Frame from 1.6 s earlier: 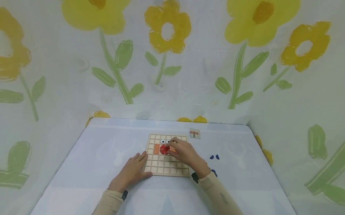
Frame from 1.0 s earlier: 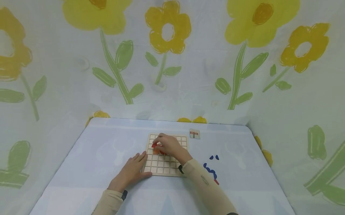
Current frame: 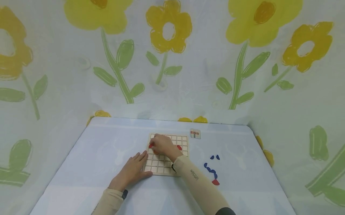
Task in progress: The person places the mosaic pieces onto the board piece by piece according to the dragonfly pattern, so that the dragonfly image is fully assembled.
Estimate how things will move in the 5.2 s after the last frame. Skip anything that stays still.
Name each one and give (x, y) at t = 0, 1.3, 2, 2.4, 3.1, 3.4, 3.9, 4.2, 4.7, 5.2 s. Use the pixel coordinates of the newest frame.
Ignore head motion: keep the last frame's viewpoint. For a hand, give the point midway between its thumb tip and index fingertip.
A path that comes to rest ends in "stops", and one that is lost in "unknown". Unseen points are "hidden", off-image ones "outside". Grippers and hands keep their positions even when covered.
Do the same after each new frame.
right hand: (150, 147) (150, 146) (151, 147) (160, 152) (201, 176) (210, 181) (214, 187) stops

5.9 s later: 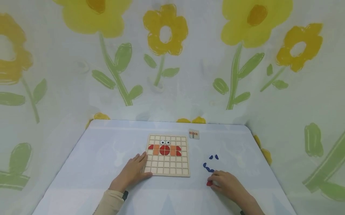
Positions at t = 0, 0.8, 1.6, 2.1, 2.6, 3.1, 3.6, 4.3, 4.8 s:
red quarter-circle mosaic piece: (210, 183) (208, 175) (190, 164) (173, 155) (159, 146) (153, 144) (151, 149) (149, 152) (149, 152)
right hand: (209, 187) (207, 179) (190, 167) (173, 157) (159, 148) (152, 145) (149, 151) stops

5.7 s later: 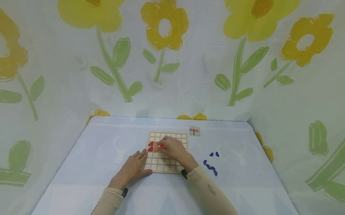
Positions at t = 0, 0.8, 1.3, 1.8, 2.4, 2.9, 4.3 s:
blue semicircle mosaic piece: (217, 154) (217, 154) (217, 154) (218, 154) (218, 154) (210, 149) (175, 150)
right hand: (157, 148) (204, 149) (216, 154) (218, 157) (218, 156) (209, 152) (173, 152)

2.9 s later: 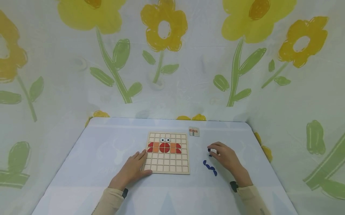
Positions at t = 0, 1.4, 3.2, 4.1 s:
blue semicircle mosaic piece: (209, 149) (175, 150) (161, 154) (163, 155)
right hand: (208, 152) (172, 153) (159, 157) (167, 154)

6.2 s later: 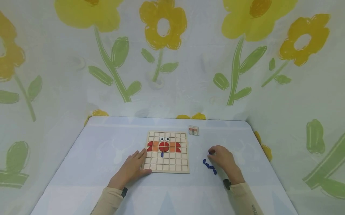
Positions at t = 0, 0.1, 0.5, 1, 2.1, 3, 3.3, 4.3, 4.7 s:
blue semicircle mosaic piece: (212, 152) (212, 152) (211, 152) (200, 147) (171, 150) (165, 154) stops
right hand: (209, 156) (209, 156) (209, 155) (198, 149) (168, 153) (162, 156) (162, 156) (176, 150) (201, 155)

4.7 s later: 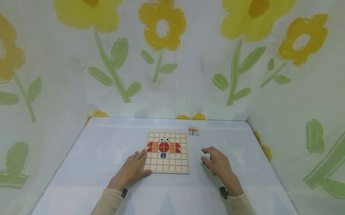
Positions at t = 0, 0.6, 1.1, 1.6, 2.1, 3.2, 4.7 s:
blue semicircle mosaic piece: (204, 161) (204, 161) (204, 161) (204, 160) (195, 157) (162, 159) (160, 160)
right hand: (201, 156) (205, 163) (204, 164) (203, 163) (193, 160) (160, 161) (157, 162)

